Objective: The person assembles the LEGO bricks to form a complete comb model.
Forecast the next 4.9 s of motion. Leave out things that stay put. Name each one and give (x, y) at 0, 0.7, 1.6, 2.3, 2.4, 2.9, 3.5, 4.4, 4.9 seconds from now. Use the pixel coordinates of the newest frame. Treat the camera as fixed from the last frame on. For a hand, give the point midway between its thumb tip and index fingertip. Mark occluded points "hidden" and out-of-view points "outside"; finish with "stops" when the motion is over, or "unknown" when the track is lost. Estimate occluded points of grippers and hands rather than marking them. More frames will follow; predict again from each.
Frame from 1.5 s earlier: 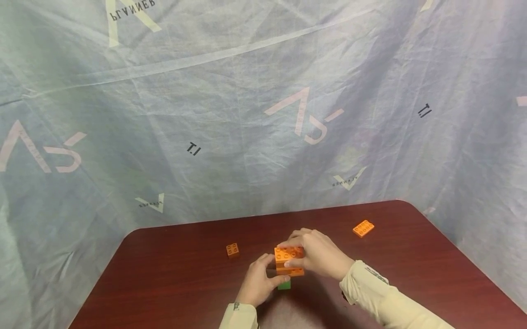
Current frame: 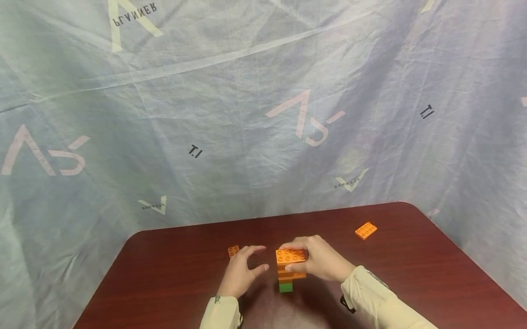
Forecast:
small brown square LEGO brick: (234, 251) (235, 250) (238, 253) (244, 255) (246, 253) (256, 244) (271, 243) (283, 251) (284, 252)
left hand: (268, 258) (242, 248) (239, 256) (245, 256) (247, 255) (257, 245) (274, 245) (286, 254) (287, 254)

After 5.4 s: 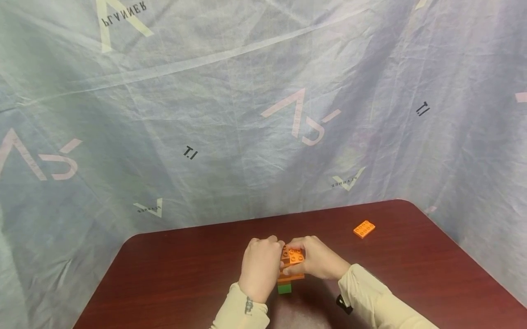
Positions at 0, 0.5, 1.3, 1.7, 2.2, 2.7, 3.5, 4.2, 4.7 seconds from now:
right hand: (283, 267) (282, 266) (283, 266) (288, 266) (307, 264) (335, 251) (363, 236) (366, 233) (365, 239)

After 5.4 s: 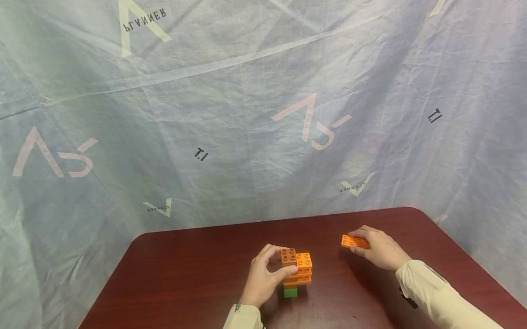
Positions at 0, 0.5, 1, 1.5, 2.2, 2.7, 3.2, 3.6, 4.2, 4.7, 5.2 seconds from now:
flat orange LEGO plate: (355, 242) (336, 242) (320, 242) (303, 248) (296, 253) (297, 251) (297, 252) (297, 253) (297, 246) (297, 239) (296, 238)
orange and brown LEGO comb assembly with green base: (295, 278) (295, 278) (295, 278) (295, 278) (295, 278) (295, 278) (295, 277) (295, 277) (296, 271) (295, 264) (295, 262)
left hand: (296, 258) (296, 259) (296, 259) (296, 258) (295, 258) (295, 259) (295, 259) (295, 257) (296, 250) (295, 244) (295, 244)
right hand: (350, 244) (331, 242) (312, 243) (296, 249) (289, 255) (290, 256) (289, 255) (288, 255) (289, 248) (289, 241) (289, 240)

